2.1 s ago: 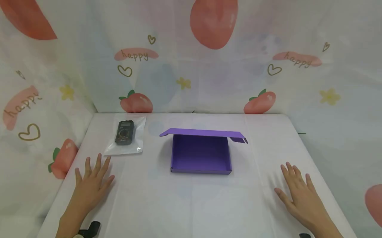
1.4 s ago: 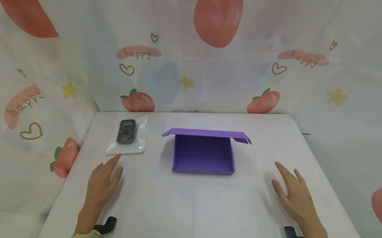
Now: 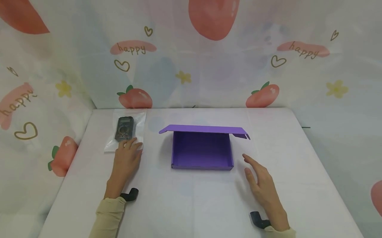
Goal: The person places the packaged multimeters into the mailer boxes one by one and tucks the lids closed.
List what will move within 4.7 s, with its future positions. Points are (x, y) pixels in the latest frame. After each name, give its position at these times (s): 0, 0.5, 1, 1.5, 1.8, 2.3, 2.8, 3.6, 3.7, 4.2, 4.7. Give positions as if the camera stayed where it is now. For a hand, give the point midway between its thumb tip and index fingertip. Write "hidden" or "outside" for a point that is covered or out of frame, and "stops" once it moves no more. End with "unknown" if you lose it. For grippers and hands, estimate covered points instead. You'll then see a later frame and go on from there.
black multimeter in clear plastic pouch: (124, 130) (126, 134) (127, 141) (127, 147) (127, 147) (127, 152) (126, 164) (127, 168) (127, 168) (133, 168) (131, 170)
left hand: (148, 147) (145, 154) (138, 158) (125, 155) (131, 149) (130, 157) (127, 168) (107, 171) (108, 171) (116, 171) (118, 174)
right hand: (251, 161) (239, 165) (224, 168) (198, 173) (182, 176) (166, 176) (165, 172) (167, 170) (166, 171) (163, 172) (159, 173)

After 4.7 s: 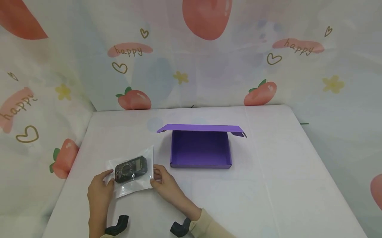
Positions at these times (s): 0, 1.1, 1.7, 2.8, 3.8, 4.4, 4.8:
black multimeter in clear plastic pouch: (131, 170) (158, 162) (180, 153) (195, 150) stops
left hand: (118, 175) (148, 166) (174, 158) (191, 152) (193, 155) (199, 161) (200, 167)
right hand: (158, 173) (190, 168) (213, 159) (221, 160) (217, 160) (217, 161) (218, 166)

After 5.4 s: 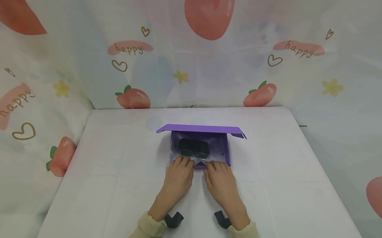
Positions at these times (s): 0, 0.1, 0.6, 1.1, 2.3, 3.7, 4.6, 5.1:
left hand: (199, 166) (199, 165) (198, 157) (199, 151) (198, 146) (203, 145) (219, 148) (218, 147)
right hand: (213, 166) (212, 166) (212, 165) (213, 163) (216, 155) (226, 159) (235, 161) (234, 162)

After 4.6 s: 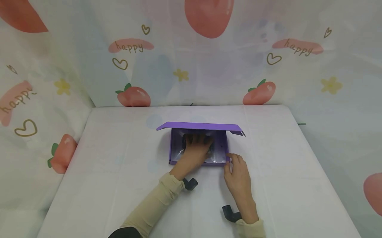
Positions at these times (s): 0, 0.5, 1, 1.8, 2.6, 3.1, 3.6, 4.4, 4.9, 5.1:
left hand: (219, 146) (218, 145) (216, 143) (214, 143) (212, 140) (205, 140) (204, 141) (204, 138) (204, 140) (203, 142)
right hand: (234, 159) (234, 159) (234, 159) (234, 158) (235, 157) (225, 152) (212, 148) (210, 140) stops

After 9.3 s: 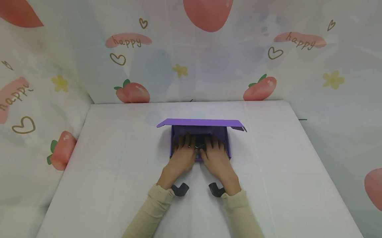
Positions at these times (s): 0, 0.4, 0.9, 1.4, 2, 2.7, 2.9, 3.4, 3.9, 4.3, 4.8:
left hand: (202, 142) (201, 141) (201, 140) (199, 133) (196, 138) (178, 145) stops
right hand: (211, 143) (211, 142) (210, 143) (210, 143) (210, 143) (208, 143) (197, 145) (187, 147) (185, 141) (183, 139) (183, 133)

